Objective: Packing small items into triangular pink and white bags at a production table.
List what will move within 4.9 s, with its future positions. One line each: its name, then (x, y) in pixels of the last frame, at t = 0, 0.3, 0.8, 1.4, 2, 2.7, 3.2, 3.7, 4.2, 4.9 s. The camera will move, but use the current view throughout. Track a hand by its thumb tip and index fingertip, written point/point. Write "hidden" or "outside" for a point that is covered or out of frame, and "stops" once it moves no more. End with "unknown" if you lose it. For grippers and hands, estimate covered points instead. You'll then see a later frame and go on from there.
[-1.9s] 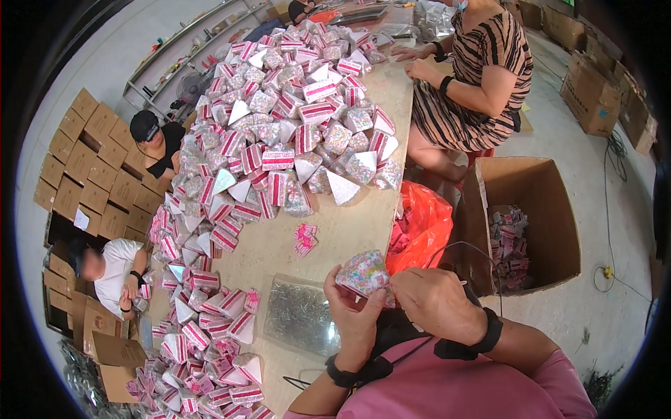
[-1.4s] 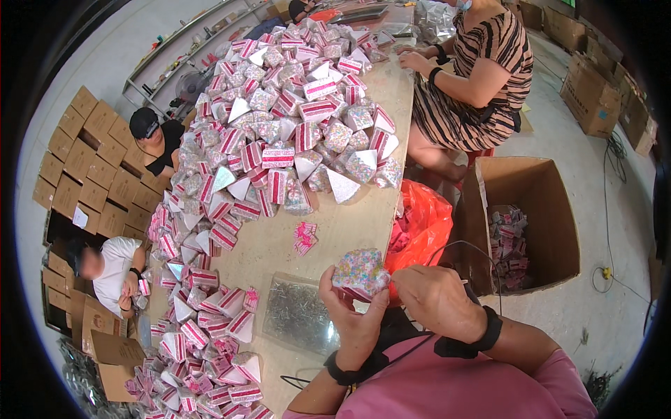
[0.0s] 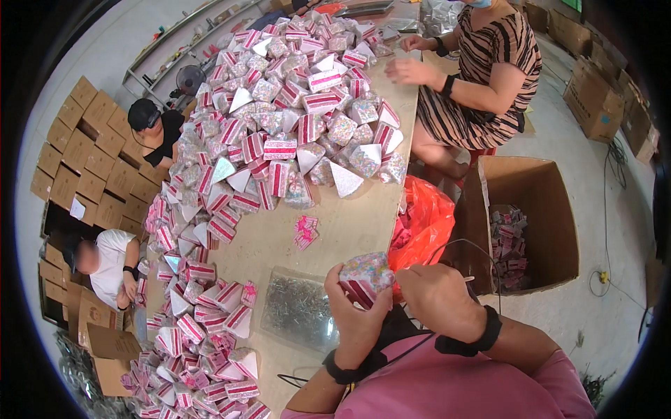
pink and white cake-slice ornament: (366, 279) (373, 280) (247, 309) hidden hidden hidden hidden hidden hidden hidden
small pink paper tag: (305, 238) (305, 238) (305, 238) (305, 238) (305, 238) (305, 238) (300, 228) (295, 218) (238, 256) (344, 309)
left hand: (386, 291)/(342, 264) (394, 293)/(347, 265) (251, 319)/(246, 310) (291, 281)/(287, 272) (309, 243)/(299, 241) (265, 307)/(263, 304) (319, 233)/(308, 223) (301, 224)/(288, 212) (243, 248)/(239, 248) (330, 279)/(343, 291)
right hand: (409, 288)/(409, 283) (400, 283)/(399, 265) (348, 298)/(345, 292) (384, 298)/(381, 299) (382, 302)/(380, 304) (310, 321)/(309, 318) (308, 333)/(298, 328) (307, 329)/(301, 329) (304, 327)/(310, 329) (374, 267)/(371, 268)

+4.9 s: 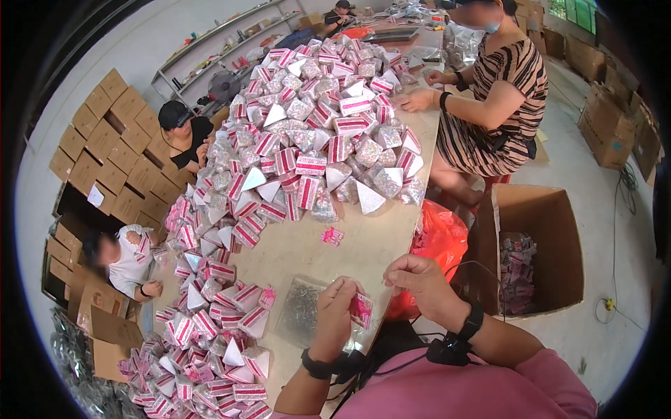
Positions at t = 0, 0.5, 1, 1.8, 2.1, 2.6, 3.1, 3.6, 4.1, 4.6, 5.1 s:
small pink paper tag: (361, 310) (380, 308) hidden hidden hidden hidden hidden hidden hidden hidden hidden
small pink paper tag: (333, 237) (333, 237) (333, 237) (333, 237) (333, 237) (333, 237) (341, 236) (365, 269) (389, 278) (392, 289) (406, 291)
thin silver hanging string: (386, 287) (382, 282) (383, 290) hidden hidden hidden hidden hidden (398, 269) (397, 277) (400, 271)
left hand: (350, 282)/(361, 295) (370, 281)/(380, 293) (374, 291)/(376, 297) (323, 305)/(323, 305) (308, 315)/(305, 309) (324, 249)/(318, 242) (338, 233)/(328, 231) (353, 254)/(363, 264) (377, 262)/(388, 270) (380, 271)/(390, 281) (395, 288)/(391, 268)
right hand: (391, 274)/(388, 275) (386, 281)/(382, 278) (395, 276)/(390, 277) (459, 264)/(456, 264) (451, 272)/(450, 273) (446, 277)/(445, 279) (453, 279)/(452, 281) (417, 259)/(415, 260) (409, 263)/(407, 266) (404, 275)/(402, 279) (414, 274)/(414, 280)

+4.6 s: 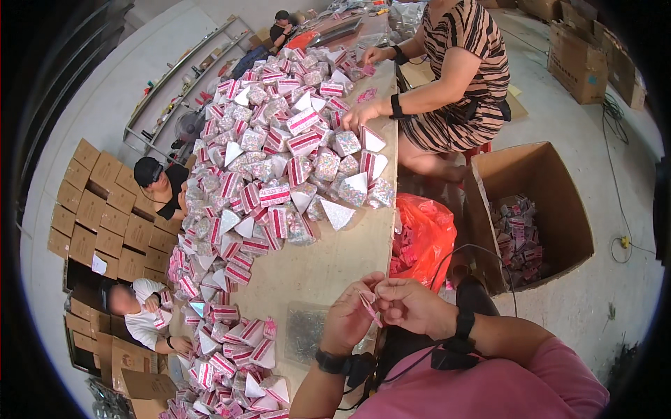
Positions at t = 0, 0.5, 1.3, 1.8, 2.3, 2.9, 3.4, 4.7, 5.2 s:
pink and white cake-slice ornament: (337, 214) (337, 214) (337, 214) (337, 214) (337, 214) (337, 214) (337, 214) (337, 206) (325, 254)
small pink paper tag: (370, 307) (383, 308) (377, 306) (390, 333) (398, 341) (380, 350) hidden hidden hidden
left hand: (354, 292)/(367, 299) (369, 308)/(363, 288) (363, 300)/(362, 304) (368, 314)/(364, 293) (374, 332)/(381, 300) (382, 307)/(378, 309) (385, 297)/(382, 298) (350, 200)/(328, 218) (315, 255)/(322, 242)
right hand: (381, 289)/(380, 294) (389, 288)/(390, 294) (378, 298)/(370, 294) (374, 310)/(374, 321) (376, 319)/(376, 325) (380, 319)/(369, 295) (391, 309)/(380, 291) (440, 264)/(439, 264) (416, 281)/(415, 279)

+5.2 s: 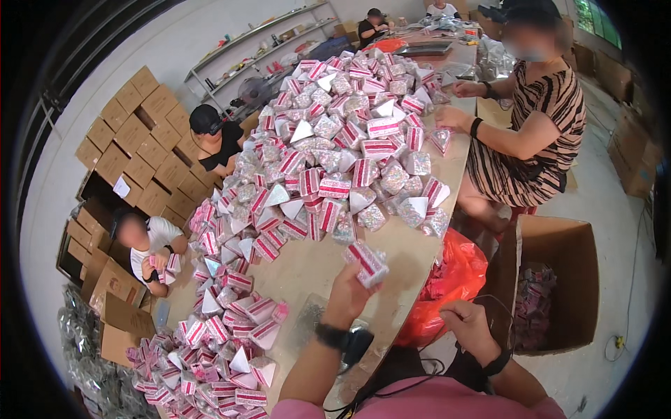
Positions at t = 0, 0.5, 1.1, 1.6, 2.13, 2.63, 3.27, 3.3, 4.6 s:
pink and white cake-slice ornament: (366, 263) (376, 322) (376, 342) (386, 337) (381, 326) (380, 323) (377, 324) (378, 324) (386, 324)
left hand: (359, 262)/(367, 250) (349, 307)/(379, 305) (338, 325)/(382, 323) (356, 316)/(387, 309) (390, 351)/(367, 297) (394, 348)/(361, 297) (399, 352)/(359, 304) (399, 352)/(359, 304) (407, 342)/(370, 305)
right hand: (443, 316)/(442, 313) (410, 339)/(405, 331) (408, 352)/(403, 342) (408, 346)/(400, 343) (415, 352)/(410, 343) (413, 351)/(410, 345) (413, 350)/(410, 346) (413, 350)/(411, 346) (422, 347)/(425, 348)

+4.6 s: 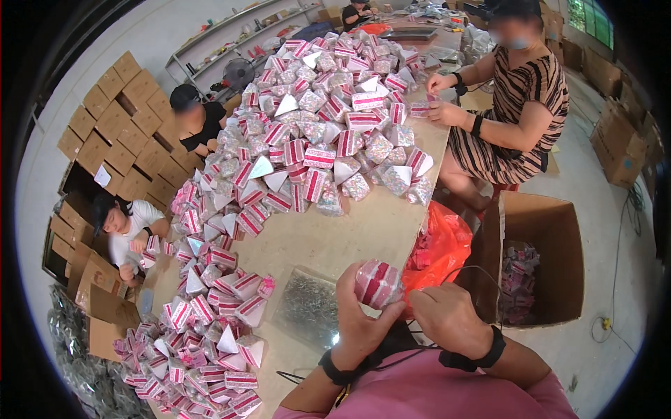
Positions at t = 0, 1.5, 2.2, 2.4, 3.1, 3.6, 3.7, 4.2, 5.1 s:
pink and white cake-slice ornament: (379, 285) (384, 288) (384, 286) (382, 286) (379, 285) (378, 282) (378, 282) (367, 280) (363, 283)
left hand: (401, 305)/(362, 265) (398, 309)/(373, 262) (402, 308)/(373, 261) (399, 308)/(367, 264) (398, 305)/(362, 264) (387, 302)/(357, 265) (386, 300)/(359, 267) (383, 302)/(347, 275) (387, 302)/(336, 279)
right hand: (417, 308)/(421, 307) (412, 308)/(418, 304) (411, 306)/(417, 301) (411, 307)/(418, 301) (409, 306)/(417, 301) (409, 305)/(413, 303) (407, 306)/(412, 304) stops

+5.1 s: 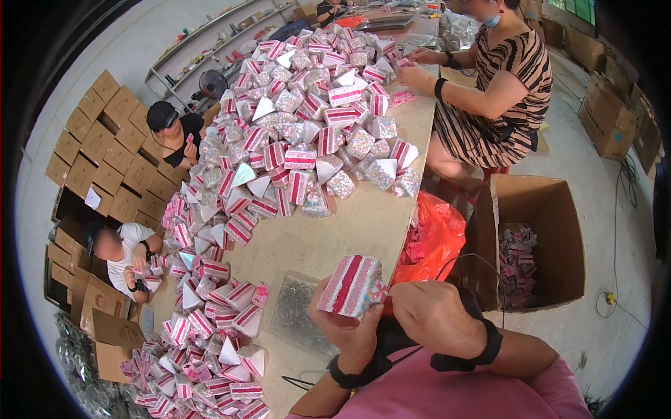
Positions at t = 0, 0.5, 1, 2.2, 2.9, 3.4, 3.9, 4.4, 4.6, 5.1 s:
pink and white cake-slice ornament: (352, 287) (350, 288) (346, 289) (350, 287) (365, 280) (348, 288) (168, 360) hidden hidden hidden
left hand: (379, 304)/(326, 284) (361, 311)/(322, 283) (360, 314)/(320, 287) (372, 307)/(324, 288) (384, 297)/(346, 279) (359, 302)/(327, 287) (174, 353)/(160, 346) (386, 350)/(386, 337) (381, 353)/(378, 342) (381, 351)/(367, 343)
right hand: (398, 304)/(401, 302) (393, 305)/(388, 296) (392, 307)/(388, 297) (395, 301)/(397, 297) (396, 292)/(400, 286) (378, 297)/(379, 290) (430, 256)/(427, 259) (512, 271)/(509, 273) (492, 266)/(490, 268) (511, 276)/(510, 278)

